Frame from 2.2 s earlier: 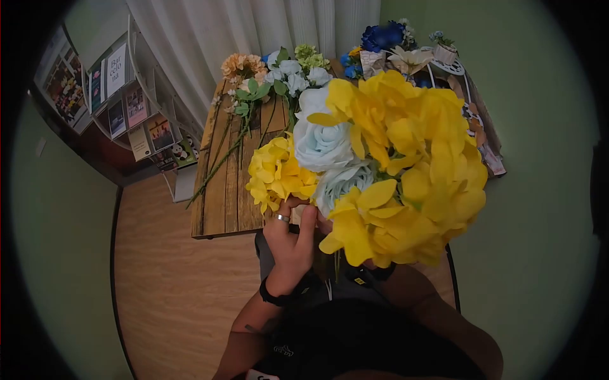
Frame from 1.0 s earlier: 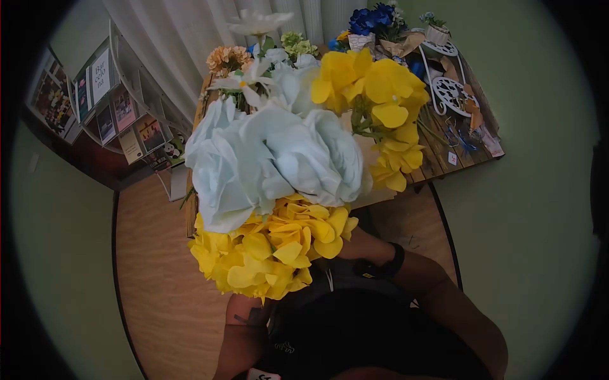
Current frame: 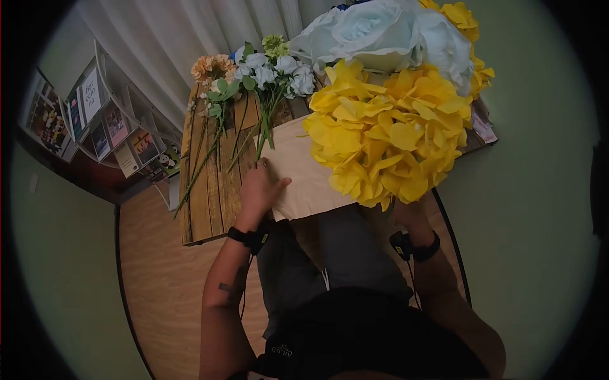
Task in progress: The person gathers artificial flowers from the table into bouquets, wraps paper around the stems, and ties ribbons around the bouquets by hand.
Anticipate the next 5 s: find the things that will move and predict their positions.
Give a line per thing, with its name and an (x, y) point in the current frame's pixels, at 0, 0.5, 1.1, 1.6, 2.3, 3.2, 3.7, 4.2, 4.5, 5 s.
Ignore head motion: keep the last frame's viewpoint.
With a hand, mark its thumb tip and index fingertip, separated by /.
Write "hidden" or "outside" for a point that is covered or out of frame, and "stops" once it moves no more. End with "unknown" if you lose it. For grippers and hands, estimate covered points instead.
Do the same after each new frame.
yellow and pale blue flower bouquet: (395, 100) (415, 104) (418, 80) (389, 91) (286, 136) (243, 164) (222, 183) (234, 127) (250, 109) (229, 149)
brown wrapping paper with white printed side: (309, 171) (309, 175) (246, 171) (192, 177) hidden (362, 119) (324, 128) (255, 185) (229, 209) (261, 186)
left hand: (285, 181)/(264, 165) (269, 187)/(248, 166) (229, 197)/(229, 183) (199, 215)/(216, 159) (239, 181)/(264, 152) unknown
right hand: (389, 176)/(387, 161) (407, 178)/(401, 171) (403, 159)/(393, 181) (484, 238)/(467, 260) (390, 210)/(364, 225) (322, 188)/(290, 181) (290, 263)/(275, 213) (315, 219)/(294, 186) (313, 207)/(304, 177) (278, 209)/(271, 195)

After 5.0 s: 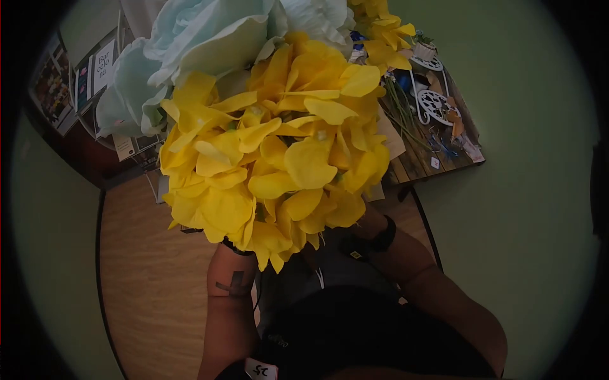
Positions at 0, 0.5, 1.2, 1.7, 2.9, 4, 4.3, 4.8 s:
yellow and pale blue flower bouquet: (266, 123) (242, 98) (307, 156) (288, 146) (285, 99) (311, 120) (335, 145) (325, 141)
brown wrapping paper with white printed side: (289, 162) (338, 137) (364, 199) (367, 178) (352, 117) hidden hidden hidden
left hand: (233, 172)/(258, 146) (283, 152)/(281, 128) (240, 214)/(244, 200) (235, 228)/(232, 214) (290, 157)/(286, 139) (310, 201)/(317, 171) (325, 239)/(326, 205) (304, 238)/(310, 198)
right hand: (307, 179)/(298, 169) (334, 168)/(322, 160) (424, 108)/(398, 98) (423, 132)/(401, 113) (323, 164)/(316, 154) (380, 202)/(372, 192) (378, 195)/(358, 184) (403, 165)/(387, 157)

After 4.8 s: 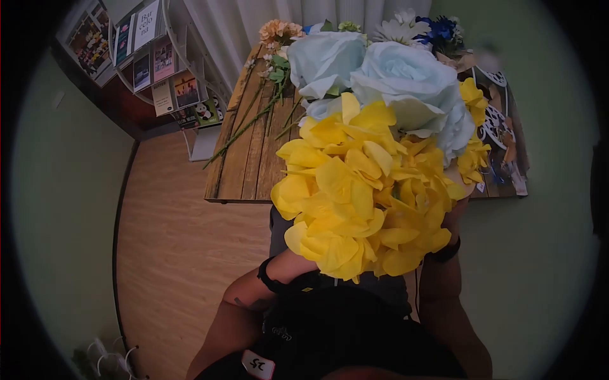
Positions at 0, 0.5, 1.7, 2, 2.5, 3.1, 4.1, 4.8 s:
yellow and pale blue flower bouquet: (381, 147) (426, 245) (408, 261) (405, 246) (385, 231) (392, 254) (324, 112) (354, 142)
brown wrapping paper with white printed side: hidden (373, 254) (353, 252) (336, 248) (355, 208) (377, 158) (383, 180) (369, 183)
left hand: (332, 252)/(349, 210) (372, 275)/(377, 212) (350, 267)/(365, 222) (341, 262)/(358, 221) (336, 247)/(346, 213) (334, 263)/(353, 226) (305, 186)/(311, 175) (346, 233)/(342, 204)
right hand: (453, 186)/(439, 172) (453, 146)/(429, 138) (398, 179)/(388, 175) (404, 174)/(391, 168) (428, 189)/(422, 171) (422, 193)/(404, 178) (435, 152)/(421, 148) (364, 206)/(354, 177)

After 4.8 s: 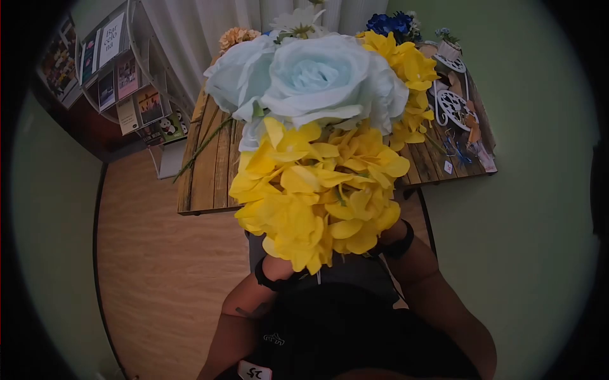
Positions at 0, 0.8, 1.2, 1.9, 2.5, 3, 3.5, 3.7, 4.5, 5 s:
yellow and pale blue flower bouquet: (319, 138) (374, 122) (366, 121) (346, 138) (311, 150) (322, 143) (297, 129) (259, 119) (240, 132) (237, 135)
brown wrapping paper with white printed side: (338, 176) (323, 182) (326, 177) hidden hidden (317, 213) (302, 192) (246, 179) (229, 189) (225, 191)
left hand: (321, 229)/(313, 200) (307, 185)/(301, 171) (314, 175)/(314, 175) (323, 202)/(323, 186) (314, 225)/(312, 198) (305, 198)/(320, 223) (292, 204)/(295, 222) (259, 193)/(269, 206) (245, 201)/(257, 211) (245, 205)/(258, 214)
right hand: (336, 199)/(322, 173) (382, 145)/(345, 135) (347, 145)/(329, 150) (351, 198)/(343, 172) (354, 174)/(332, 153) (374, 179)/(342, 170) (339, 205)/(313, 184) (363, 187)/(357, 182) (469, 150)/(470, 151) (467, 141)/(470, 145)

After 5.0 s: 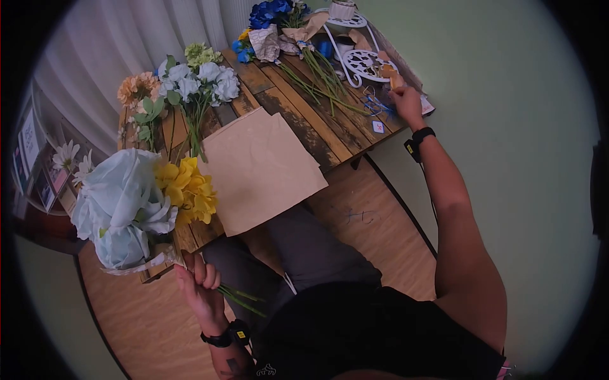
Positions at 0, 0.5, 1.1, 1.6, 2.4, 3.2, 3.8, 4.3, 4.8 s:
yellow and pale blue flower bouquet: (138, 204) (146, 206) (199, 147) (198, 149) (223, 145) (243, 141) (243, 138) (200, 142) (207, 139)
brown wrapping paper with white printed side: (152, 260) (159, 260) (201, 210) (227, 197) (240, 199) (254, 191) (252, 176) (227, 160) (240, 175)
thin blue ribbon tie: (390, 98) (394, 80) (312, 148) (210, 246) (214, 228) (215, 244) (255, 250) (229, 216) (229, 222)
left hand: (175, 265)/(190, 268) (180, 265)/(195, 265) (218, 246)/(245, 248) (233, 243)/(241, 240) (211, 233)/(223, 233) (213, 227)/(211, 231) (248, 238)/(242, 229) (217, 220)/(229, 219) (216, 223)/(228, 225)
right hand: (389, 92)/(394, 95) (393, 62)/(383, 61) (237, 208)/(234, 212) (227, 244)/(215, 237) (227, 237)/(222, 226) (235, 227)/(246, 241) (229, 205)/(227, 217) (232, 200)/(233, 211) (231, 221)/(234, 211)

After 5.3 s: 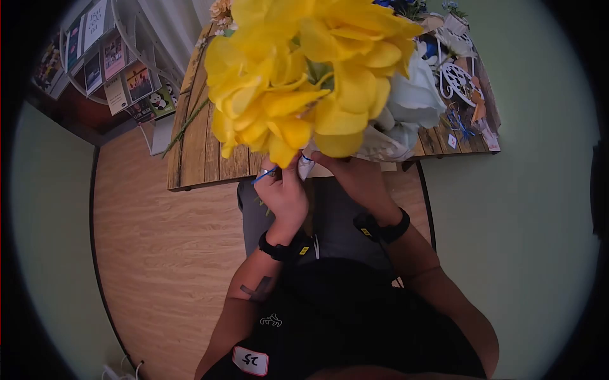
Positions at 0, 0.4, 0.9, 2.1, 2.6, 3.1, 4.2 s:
yellow and pale blue flower bouquet: (319, 81) (399, 119) (377, 80) (291, 124) (290, 93) (289, 92) (298, 97)
brown wrapping paper with white printed side: (376, 144) (333, 150) (370, 138) (327, 141) (309, 127) (308, 125) (315, 131)
thin blue ribbon tie: (281, 168) (301, 182) (319, 165) (319, 178) (309, 174) (312, 171) (310, 177)
left hand: (291, 151)/(297, 156) (310, 159)/(306, 157) (299, 160)/(305, 164) (311, 181)/(311, 178) (312, 167)/(315, 169) (308, 171)/(310, 162) (309, 179)/(310, 172)
right hand: (316, 160)/(320, 142) (328, 160)/(332, 170) (333, 157)/(332, 146) (325, 178)/(327, 178) (330, 170)/(322, 172) (321, 172)/(320, 163) (321, 175)/(318, 169)

